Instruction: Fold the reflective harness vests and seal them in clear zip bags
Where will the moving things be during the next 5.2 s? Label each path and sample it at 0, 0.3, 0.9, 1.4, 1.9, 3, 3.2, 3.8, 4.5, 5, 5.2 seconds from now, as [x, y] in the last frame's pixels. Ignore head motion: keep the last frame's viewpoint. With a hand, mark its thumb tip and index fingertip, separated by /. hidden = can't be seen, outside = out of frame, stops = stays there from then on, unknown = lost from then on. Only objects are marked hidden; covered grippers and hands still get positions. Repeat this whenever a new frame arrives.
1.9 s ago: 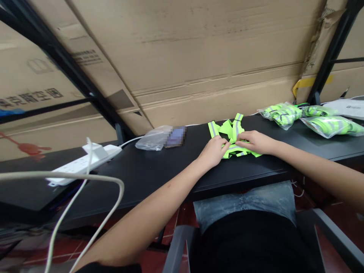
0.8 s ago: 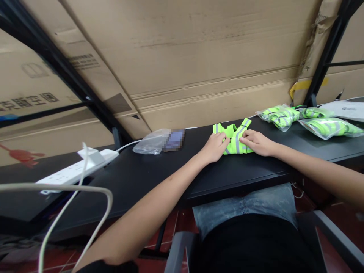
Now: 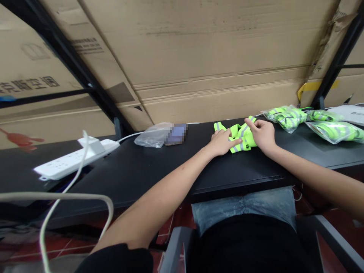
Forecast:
left hand: [242, 140]/[231, 139] [242, 139]/[231, 139] [236, 156]/[232, 143] [229, 134]/[227, 142] [231, 135]/[222, 140] [239, 141]/[235, 136] [238, 139]/[235, 138] [241, 144]/[235, 140] [238, 124]/[231, 122] [245, 143]/[237, 131] [243, 141]/[241, 129]
right hand: [246, 119]/[254, 132] [247, 138]/[247, 136] [250, 151]/[244, 140] [243, 138]/[256, 143] [244, 135]/[245, 135] [244, 134]/[245, 141] [245, 154]/[240, 136] [240, 148]/[242, 140] [240, 122]/[244, 125] [238, 141]/[242, 135] [239, 140]/[241, 132]

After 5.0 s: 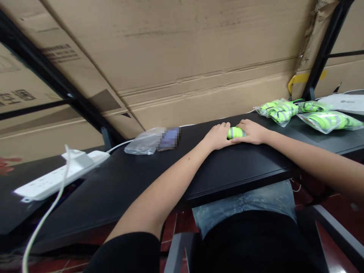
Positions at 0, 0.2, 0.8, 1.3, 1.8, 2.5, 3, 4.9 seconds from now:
neon green reflective harness vest: [235, 133] [236, 133] [237, 132] [232, 122] [229, 119] [237, 124] [231, 118] [247, 125]
left hand: [240, 141]/[231, 130] [238, 139]/[235, 128] [236, 139]/[233, 130] [232, 115]/[232, 121] [223, 113]/[230, 120] [239, 119]/[239, 120] [230, 114]/[225, 105] [138, 133]/[129, 135]
right hand: [233, 140]/[237, 134] [233, 139]/[236, 130] [234, 142]/[236, 130] [242, 100]/[232, 106] [243, 100]/[246, 91] [241, 100]/[242, 109] [241, 100]/[227, 104] [235, 109]/[238, 112]

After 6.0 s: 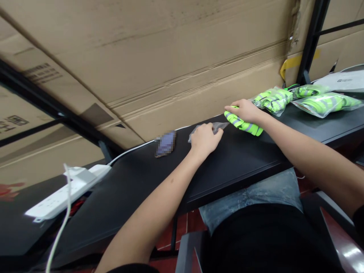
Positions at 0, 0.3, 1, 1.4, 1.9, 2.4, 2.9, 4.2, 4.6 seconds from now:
neon green reflective harness vest: [243, 123] [243, 133] [240, 132] [232, 134] [223, 114] [221, 117] [219, 115] [207, 117] [208, 117]
clear zip bag: [207, 131] [201, 132] [200, 119] [203, 115] [223, 81] [220, 91] [207, 92] [206, 100] [206, 102]
left hand: [220, 130]/[215, 133] [220, 135]/[219, 137] [217, 126]/[220, 132] [220, 130]/[221, 124] [227, 113]/[222, 109] [214, 113]/[207, 106] [214, 113]/[212, 114] [203, 116]/[202, 119] [203, 116]/[203, 118]
right hand: [224, 109]/[228, 115] [216, 124]/[220, 132] [218, 120]/[222, 127] [217, 114]/[219, 119] [228, 100]/[222, 101] [226, 109]/[225, 100] [223, 111]/[222, 108] [217, 123]/[217, 125] [215, 123]/[216, 126]

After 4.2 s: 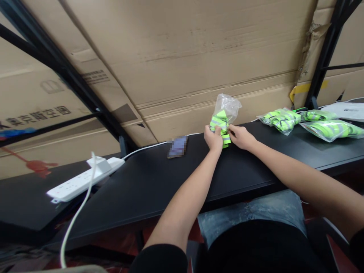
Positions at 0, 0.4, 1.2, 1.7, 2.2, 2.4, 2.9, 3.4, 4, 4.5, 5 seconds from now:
neon green reflective harness vest: [221, 127] [221, 128] [228, 129] [228, 127] [234, 125] [233, 131] [231, 137] [234, 135] [238, 135] [240, 134] [237, 134]
clear zip bag: [225, 113] [226, 115] [232, 120] [230, 122] [235, 124] [233, 131] [231, 135] [234, 133] [238, 133] stops
left hand: [216, 126]/[215, 128] [217, 126]/[216, 128] [226, 132]/[225, 134] [224, 130]/[225, 135] [237, 130]/[230, 135] [235, 130]/[230, 135] [233, 132]/[230, 134] [232, 135]/[233, 134] [234, 135]/[236, 133] [237, 137]/[239, 136] [233, 137]/[234, 138]
right hand: [229, 133]/[229, 136] [227, 134]/[228, 136] [231, 140]/[236, 140] [230, 144]/[231, 140] [236, 135]/[246, 134] [233, 141]/[245, 136] [235, 134]/[237, 133] [238, 131]/[237, 131] [235, 131]/[239, 131] [241, 127]/[242, 129] [238, 131]/[236, 133]

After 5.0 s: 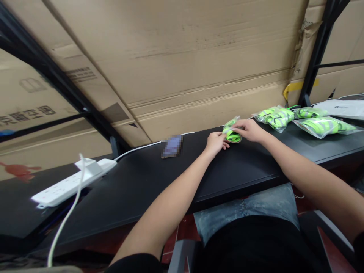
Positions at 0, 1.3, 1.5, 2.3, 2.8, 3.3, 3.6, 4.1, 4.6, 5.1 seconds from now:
neon green reflective harness vest: [232, 132] [222, 133] [218, 137] [222, 137] [218, 135] [222, 139] [222, 139] [228, 135] stops
clear zip bag: [232, 130] [221, 131] [217, 134] [222, 134] [218, 134] [222, 137] [222, 137] [228, 133] stops
left hand: [228, 135]/[229, 136] [221, 116]/[219, 115] [216, 115]/[215, 116] [218, 114]/[215, 112] [214, 116]/[211, 113] [216, 118]/[213, 116] [217, 118]/[214, 116] [210, 118]/[210, 120] [213, 118]/[211, 118] [215, 118]/[214, 119]
right hand: [232, 129]/[230, 131] [221, 113]/[220, 112] [218, 120]/[215, 123] [225, 110]/[226, 113] [227, 110]/[230, 113] [227, 113]/[230, 115] [227, 115]/[228, 117] [232, 112]/[232, 114] [229, 115]/[227, 112] [229, 116]/[226, 111]

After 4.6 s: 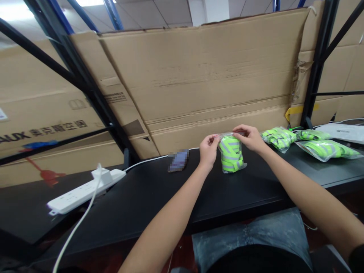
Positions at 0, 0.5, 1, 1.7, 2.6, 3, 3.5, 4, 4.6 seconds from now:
left hand: [219, 137]/[218, 136] [222, 138]/[221, 138] [223, 138]/[222, 137] [224, 139]/[223, 139] [228, 139]/[226, 140] [228, 139]/[228, 141] [219, 139]/[218, 143] [229, 140]/[228, 142] [225, 140]/[224, 142]
right hand: [234, 135]/[233, 133] [234, 136]/[232, 131] [233, 136]/[231, 131] [232, 138]/[230, 132] [227, 139]/[229, 141] [227, 142]/[228, 142] [235, 136]/[237, 138] [228, 142]/[229, 142] [230, 142]/[230, 142]

